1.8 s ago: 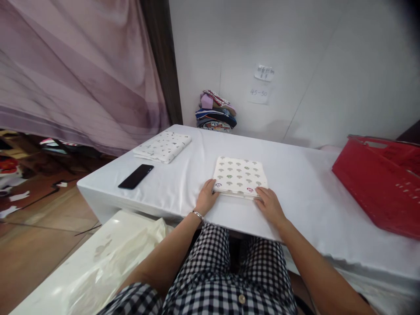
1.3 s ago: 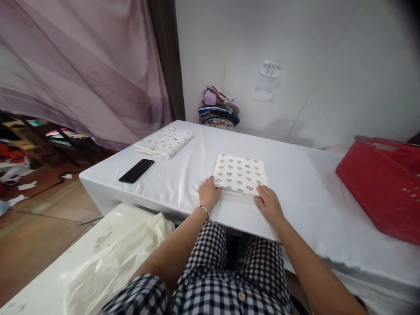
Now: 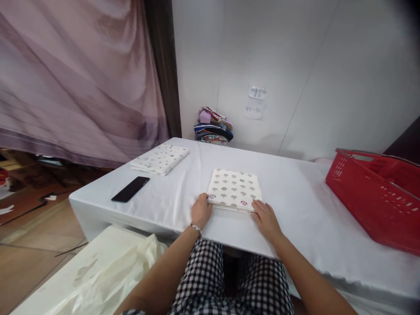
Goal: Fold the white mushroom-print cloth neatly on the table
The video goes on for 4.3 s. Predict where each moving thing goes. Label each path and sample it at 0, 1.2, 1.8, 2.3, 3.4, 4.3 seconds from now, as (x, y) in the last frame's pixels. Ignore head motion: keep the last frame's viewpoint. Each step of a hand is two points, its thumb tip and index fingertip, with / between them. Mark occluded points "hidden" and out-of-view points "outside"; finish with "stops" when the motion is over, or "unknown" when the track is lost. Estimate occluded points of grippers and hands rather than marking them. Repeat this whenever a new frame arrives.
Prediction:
white mushroom-print cloth: (234, 190) (229, 193) (230, 195) (233, 193) (226, 187) (230, 186)
left hand: (208, 203)/(209, 199) (202, 179)/(205, 176) (212, 187)/(209, 189) (216, 194)/(210, 190) (238, 217)/(239, 201) (234, 211)/(239, 200)
right hand: (255, 213)/(251, 204) (252, 194)/(255, 198) (252, 199)/(257, 193) (253, 203)/(261, 197) (258, 186)/(258, 181) (258, 180)/(254, 176)

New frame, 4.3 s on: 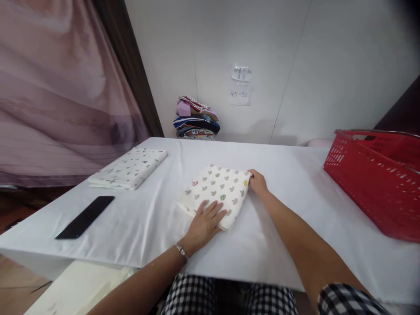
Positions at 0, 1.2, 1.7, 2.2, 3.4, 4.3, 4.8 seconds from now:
white mushroom-print cloth: (217, 192) (230, 196) (233, 197) (235, 196) (234, 196) (231, 197) (229, 199)
left hand: (222, 226)/(227, 212) (219, 230)/(220, 217) (203, 199)/(204, 197) (204, 183)/(201, 180) (201, 180)/(200, 181) (223, 194)/(223, 185) (223, 194)/(221, 183)
right hand: (250, 179)/(245, 175) (268, 206)/(260, 193) (214, 216)/(215, 204) (209, 235)/(209, 213) (212, 233)/(205, 219) (220, 224)/(214, 210) (219, 180)/(221, 172)

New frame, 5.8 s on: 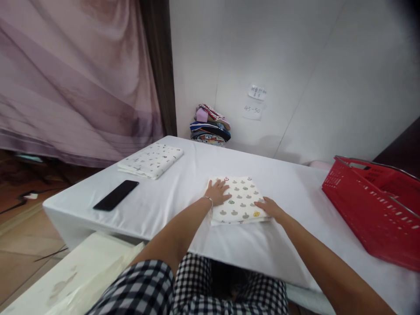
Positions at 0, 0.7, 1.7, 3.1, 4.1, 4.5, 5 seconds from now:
white mushroom-print cloth: (238, 199) (233, 199) (236, 203) (230, 192) stops
left hand: (230, 195)/(228, 186) (234, 219)/(230, 203) (234, 230)/(230, 206) (192, 192)/(211, 197) (213, 196)/(210, 191) (219, 203)/(221, 201) (220, 203)/(222, 201)
right hand: (255, 203)/(257, 201) (238, 210)/(236, 199) (223, 185)/(225, 181) (224, 204)/(218, 198) (247, 208)/(243, 207) (243, 205)/(239, 206) (243, 208)/(239, 206)

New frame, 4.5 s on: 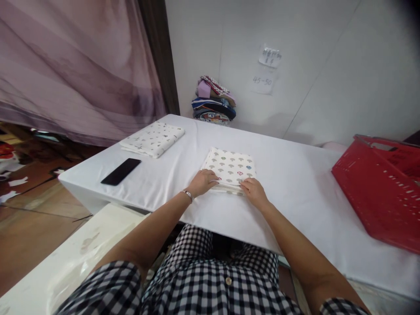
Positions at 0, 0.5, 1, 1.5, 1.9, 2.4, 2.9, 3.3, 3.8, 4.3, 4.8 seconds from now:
left hand: (217, 182)/(220, 180) (218, 182)/(220, 180) (216, 179)/(219, 179) (219, 185)/(221, 184) (219, 183)/(221, 186) (219, 180)/(221, 183) (217, 185)/(220, 186) (217, 190)/(219, 190) (220, 197)/(220, 191) (220, 194)/(221, 190) (221, 193)/(222, 190)
right hand: (242, 185)/(238, 186) (241, 188)/(237, 186) (243, 185)/(238, 183) (245, 186)/(240, 188) (240, 189)/(238, 189) (239, 189)/(237, 189) (238, 189)/(237, 188) (239, 193)/(237, 192) stops

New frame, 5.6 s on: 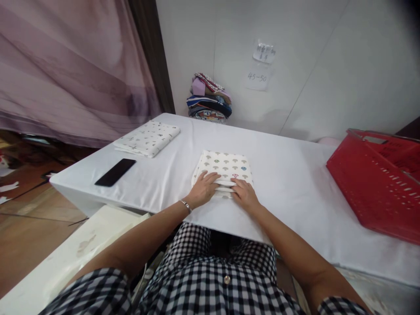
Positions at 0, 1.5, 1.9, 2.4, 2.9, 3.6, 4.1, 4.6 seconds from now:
left hand: (215, 188)/(218, 188) (210, 189)/(211, 188) (209, 173)/(205, 166) (208, 170)/(204, 166) (208, 169)/(204, 166) (210, 159)/(206, 153) (221, 161)/(219, 158) (222, 173)/(223, 166)
right hand: (233, 192)/(230, 191) (223, 189)/(222, 191) (223, 190)/(222, 192) (221, 194)/(221, 195) (217, 194)/(215, 191) (218, 199)/(215, 195) stops

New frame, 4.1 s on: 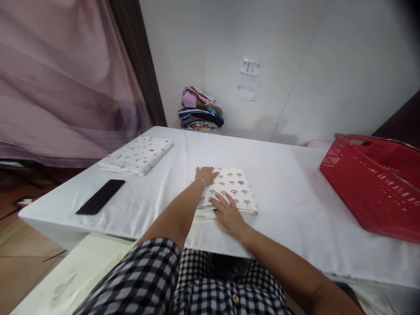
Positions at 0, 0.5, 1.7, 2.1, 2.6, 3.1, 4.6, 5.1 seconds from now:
left hand: (218, 173)/(216, 170) (220, 187)/(221, 179) (217, 210)/(218, 211) (216, 214)/(217, 215) (217, 217)/(216, 215) (219, 215)/(218, 212) (236, 199)/(235, 200) (230, 197)/(230, 189)
right hand: (216, 217)/(213, 215) (216, 214)/(214, 214) (251, 210)/(246, 206) (252, 211)/(247, 207) (251, 214)/(247, 208) (252, 215)/(248, 207) (249, 214)/(245, 211) (251, 213)/(245, 214)

